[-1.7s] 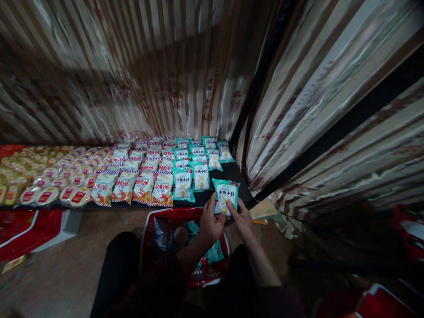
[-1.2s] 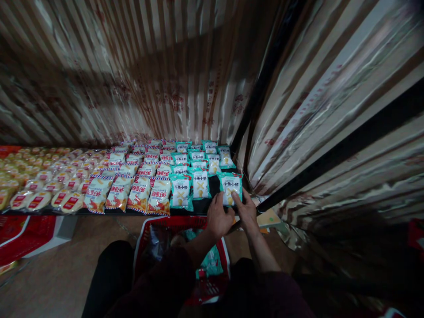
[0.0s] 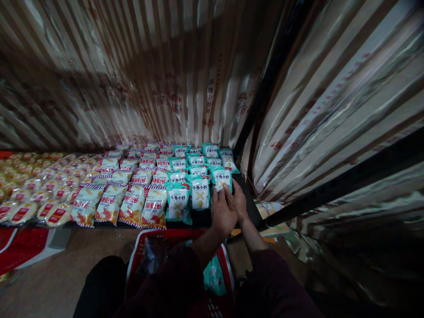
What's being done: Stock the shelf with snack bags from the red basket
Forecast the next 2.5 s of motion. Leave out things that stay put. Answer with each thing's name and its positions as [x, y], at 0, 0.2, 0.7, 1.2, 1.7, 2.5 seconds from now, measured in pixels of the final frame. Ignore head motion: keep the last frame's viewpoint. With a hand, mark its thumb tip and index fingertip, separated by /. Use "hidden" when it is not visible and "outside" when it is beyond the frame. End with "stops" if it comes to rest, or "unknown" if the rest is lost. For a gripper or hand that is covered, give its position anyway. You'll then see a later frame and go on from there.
right hand: [225, 185]/[229, 178] [224, 185]/[231, 174] [223, 188]/[229, 176] [223, 189]/[229, 177] [222, 189]/[227, 176] [227, 198]/[230, 186]

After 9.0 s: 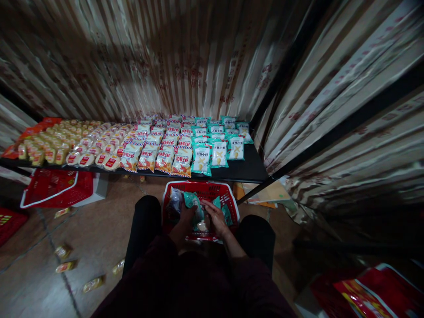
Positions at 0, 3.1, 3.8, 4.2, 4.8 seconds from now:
teal and white snack bag: [194, 207] [206, 204] [221, 197] [238, 188] [256, 166]
right hand: [205, 205]/[202, 202] [211, 207]/[208, 200] [226, 204]/[224, 194] [243, 195]/[241, 185] [260, 173]/[263, 166]

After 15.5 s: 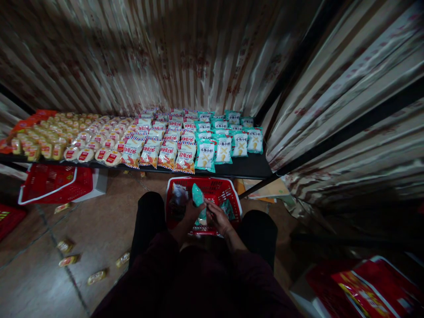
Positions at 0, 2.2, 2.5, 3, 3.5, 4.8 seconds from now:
teal and white snack bag: [199, 202] [205, 201] [206, 200] [204, 203] [201, 206] [214, 203]
right hand: [208, 205]/[206, 201] [204, 208]/[205, 201] [206, 207]/[208, 201] [209, 210]/[208, 203] [207, 207]/[207, 201] [218, 203]/[216, 198]

